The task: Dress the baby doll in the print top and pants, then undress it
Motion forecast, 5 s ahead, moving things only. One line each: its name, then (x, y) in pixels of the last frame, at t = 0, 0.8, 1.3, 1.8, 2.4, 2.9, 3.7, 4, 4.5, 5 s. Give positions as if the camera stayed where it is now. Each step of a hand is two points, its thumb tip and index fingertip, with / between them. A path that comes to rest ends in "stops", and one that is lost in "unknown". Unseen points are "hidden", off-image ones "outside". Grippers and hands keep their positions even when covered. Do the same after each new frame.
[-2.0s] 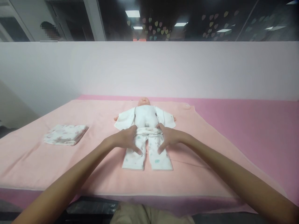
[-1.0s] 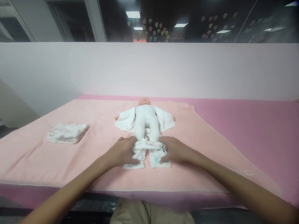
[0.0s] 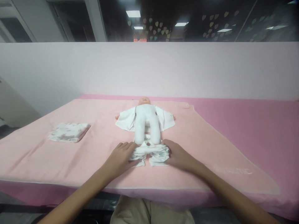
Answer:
white printed baby pants: (149, 152) (150, 165) (156, 162) (159, 123) (164, 122) (175, 128) (161, 136) (175, 149) (194, 146) (175, 141)
left hand: (141, 159)/(139, 149) (137, 167)/(139, 159) (137, 170)/(131, 161) (149, 87)/(140, 91) (154, 85)/(139, 89) (172, 69)/(148, 84) (188, 70)/(163, 86) (190, 73)/(171, 84) (214, 20)/(190, 60) unknown
right hand: (158, 162)/(160, 153) (162, 169)/(166, 168) (175, 171)/(183, 165) (178, 87)/(180, 88) (183, 85)/(191, 81) (204, 95)/(184, 94) (197, 110)/(189, 108) (196, 85)/(200, 94) (203, 52)/(195, 49) (200, 60)/(191, 51)

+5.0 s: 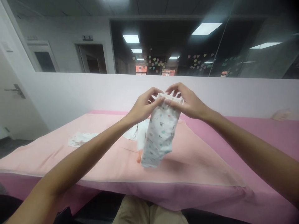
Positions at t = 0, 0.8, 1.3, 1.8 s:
white printed baby pants: (160, 131) (161, 125) (152, 147) (144, 144)
left hand: (166, 95)/(166, 98) (150, 162)/(152, 153) (128, 145)/(132, 143) unknown
right hand: (165, 102)/(166, 95) (168, 93)/(169, 96) (172, 132)/(170, 137) (147, 129)/(146, 134)

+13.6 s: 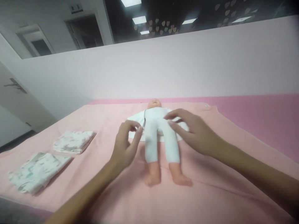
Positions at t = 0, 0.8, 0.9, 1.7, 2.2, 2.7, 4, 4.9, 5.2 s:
baby doll: (158, 128) (158, 129) (158, 127) (168, 125) (161, 124) (161, 122) (159, 124) (151, 124) (153, 123)
white printed baby top: (139, 122) (140, 132) (140, 132) (151, 129) (145, 130) (143, 131) (176, 124) (169, 125) (170, 123)
left hand: (140, 128)/(139, 124) (141, 121)/(141, 115) (141, 120)/(141, 115) (139, 119)/(140, 119) (143, 120)/(143, 117) (152, 115)/(155, 113) (168, 115)/(170, 110) (154, 109)/(155, 103) (159, 111)/(161, 104)
right hand: (169, 122)/(165, 118) (144, 121)/(143, 115) (144, 121)/(143, 114) (160, 108)/(158, 103) (153, 107)/(151, 107) (172, 117)/(170, 112) (176, 118)/(175, 114) (176, 116)/(177, 115) (176, 114)/(178, 106)

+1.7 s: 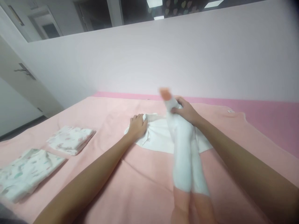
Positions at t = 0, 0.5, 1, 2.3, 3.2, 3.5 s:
baby doll: (182, 134) (173, 133) (174, 130) (169, 130) (161, 131) (164, 130)
white printed baby top: (159, 134) (151, 135) (150, 138) (193, 134) (182, 133) (187, 134)
left hand: (145, 120)/(146, 120) (151, 122)/(151, 118) (163, 119)/(167, 117) (181, 119)/(184, 113) (166, 110)/(167, 104) (172, 114)/(176, 106)
right hand: (172, 110)/(171, 104) (164, 108)/(161, 107) (187, 122)/(184, 116) (192, 123)/(190, 118) (191, 121)/(192, 119) (193, 120)/(197, 110)

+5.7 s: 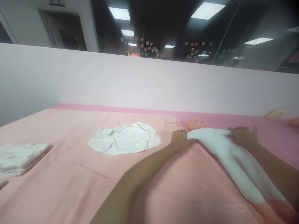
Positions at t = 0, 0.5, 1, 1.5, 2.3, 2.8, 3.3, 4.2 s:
white printed baby top: (126, 139) (126, 139) (126, 139) (125, 141) (114, 210) (119, 204) (114, 207) (113, 206)
left hand: (196, 139)/(187, 137) (191, 143)/(184, 138) (117, 154)/(119, 148) (102, 152)/(104, 154) outside/(50, 213) (72, 192)/(63, 202) outside outside
right hand: (227, 129)/(230, 133) (224, 136)/(230, 137) (169, 149)/(165, 144) (151, 148)/(147, 149) (180, 222)/(173, 209) (166, 196)/(178, 203) (143, 213)/(141, 209) (95, 173)/(106, 175)

